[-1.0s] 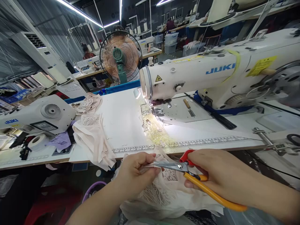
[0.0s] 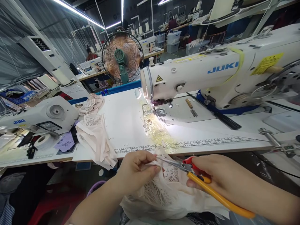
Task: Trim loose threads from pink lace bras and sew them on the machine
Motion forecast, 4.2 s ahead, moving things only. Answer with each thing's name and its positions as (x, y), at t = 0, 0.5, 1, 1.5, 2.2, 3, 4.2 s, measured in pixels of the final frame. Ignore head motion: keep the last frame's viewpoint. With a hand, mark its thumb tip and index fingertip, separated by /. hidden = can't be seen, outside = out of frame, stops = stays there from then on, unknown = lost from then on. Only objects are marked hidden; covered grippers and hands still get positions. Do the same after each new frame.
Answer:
red and orange handled scissors: (199, 176) (183, 168) (175, 173) (183, 186) (209, 204) (203, 171) (200, 157)
pink floral lace bra: (166, 191) (159, 196) (153, 195) (151, 189) (147, 185) (152, 174) (176, 170)
left hand: (162, 169)/(159, 169) (160, 168)/(156, 166) (155, 165)/(152, 165) (135, 160)/(134, 160) (104, 164)/(100, 161) (115, 146)/(112, 146) (175, 154)/(171, 158)
right hand: (184, 180)/(201, 182) (163, 173)/(171, 167) (156, 169)/(164, 171) (167, 181)/(174, 184) (192, 197)/(196, 202) (191, 166)/(193, 170) (181, 153)/(187, 153)

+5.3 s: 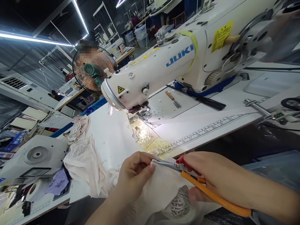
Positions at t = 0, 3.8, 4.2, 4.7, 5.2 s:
red and orange handled scissors: (195, 178) hidden (183, 110) stops
pink floral lace bra: (166, 194) (143, 199) stops
pink lace bra piece: (84, 161) (76, 159) (88, 141) (130, 152) (136, 151)
left hand: (154, 164)/(150, 167) (53, 153)/(53, 151) (49, 151)/(52, 152) (108, 170)/(109, 162) (116, 162)/(117, 159)
right hand: (185, 190)/(194, 177) (129, 183)/(115, 176) (89, 146)/(99, 145) (119, 154)/(122, 156) (123, 155)/(129, 158)

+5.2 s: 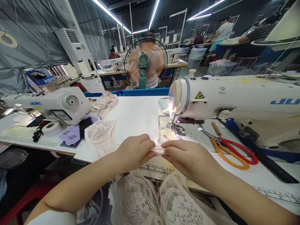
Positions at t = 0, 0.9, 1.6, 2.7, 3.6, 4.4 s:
pink lace bra piece: (158, 153) (155, 157) (154, 161) (148, 150) (150, 142) (154, 140)
left hand: (157, 152)/(153, 150) (158, 150)/(153, 150) (132, 136)/(135, 139) (142, 190)/(140, 171) (153, 152)/(153, 155) (156, 150)/(157, 153)
right hand: (167, 151)/(167, 157) (164, 151)/(160, 151) (170, 146)/(171, 153) (161, 168)/(153, 166) (161, 155)/(158, 152) (162, 150)/(163, 153)

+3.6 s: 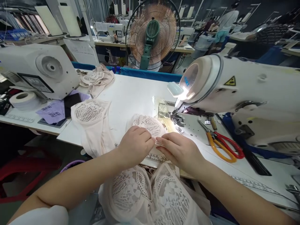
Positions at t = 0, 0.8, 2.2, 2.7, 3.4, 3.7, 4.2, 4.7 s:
pink lace bra piece: (149, 130) (155, 128) (151, 145) (151, 149) (144, 138) (140, 127) stops
left hand: (152, 141)/(150, 143) (157, 139)/(157, 142) (126, 164)/(132, 163) (127, 163)/(131, 186) (122, 155)/(123, 165) (148, 175)/(148, 166) (154, 177)/(153, 155) (128, 153)/(131, 140)
right hand: (160, 144)/(157, 141) (164, 140)/(162, 143) (167, 160)/(161, 165) (171, 170)/(162, 173) (157, 156)/(153, 156) (147, 143)/(146, 143) (147, 140)/(148, 143) (147, 148)/(143, 149)

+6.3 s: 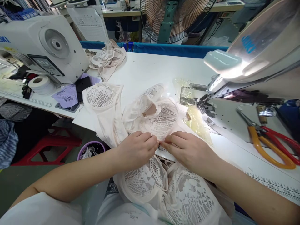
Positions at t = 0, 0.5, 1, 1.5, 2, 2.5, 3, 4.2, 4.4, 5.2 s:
left hand: (152, 147)/(156, 144) (126, 153)/(125, 155) (129, 137)/(134, 133) (127, 133)/(130, 134) (129, 132)/(129, 134) (129, 133)/(129, 133) (128, 132)/(128, 133) stops
right hand: (167, 146)/(161, 144) (171, 149)/(160, 147) (170, 150)/(160, 146) (171, 150)/(161, 145) (170, 150)/(161, 145) (171, 149)/(161, 146) (172, 148)/(161, 146) (174, 148)/(167, 154) (175, 148)/(166, 154) (173, 155)/(161, 155)

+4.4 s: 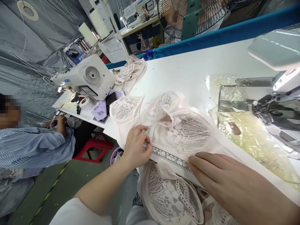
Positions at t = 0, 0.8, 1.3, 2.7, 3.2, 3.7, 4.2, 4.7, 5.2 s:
pink lace bra piece: (181, 130) (183, 130) (180, 131) (184, 130) (183, 130) (182, 130) (178, 127) (167, 111) (166, 108)
pink lace bra piece: (126, 113) (126, 113) (126, 113) (126, 113) (126, 113) (126, 113) (126, 113) (127, 121) (113, 119)
left hand: (148, 144)/(149, 144) (149, 142)/(149, 144) (148, 142)/(149, 143) (148, 142)/(149, 144) (150, 145)/(149, 144) (148, 141)/(149, 144) (116, 135)/(117, 134) (114, 114)/(109, 110) (96, 112)/(99, 108)
right hand: (210, 174)/(198, 179) (210, 181)/(192, 177) (210, 179)/(195, 181) (210, 180)/(195, 180) (212, 178)/(189, 170) (213, 177)/(195, 174) (211, 169)/(188, 164) (188, 122)/(188, 122) (180, 123)/(177, 129)

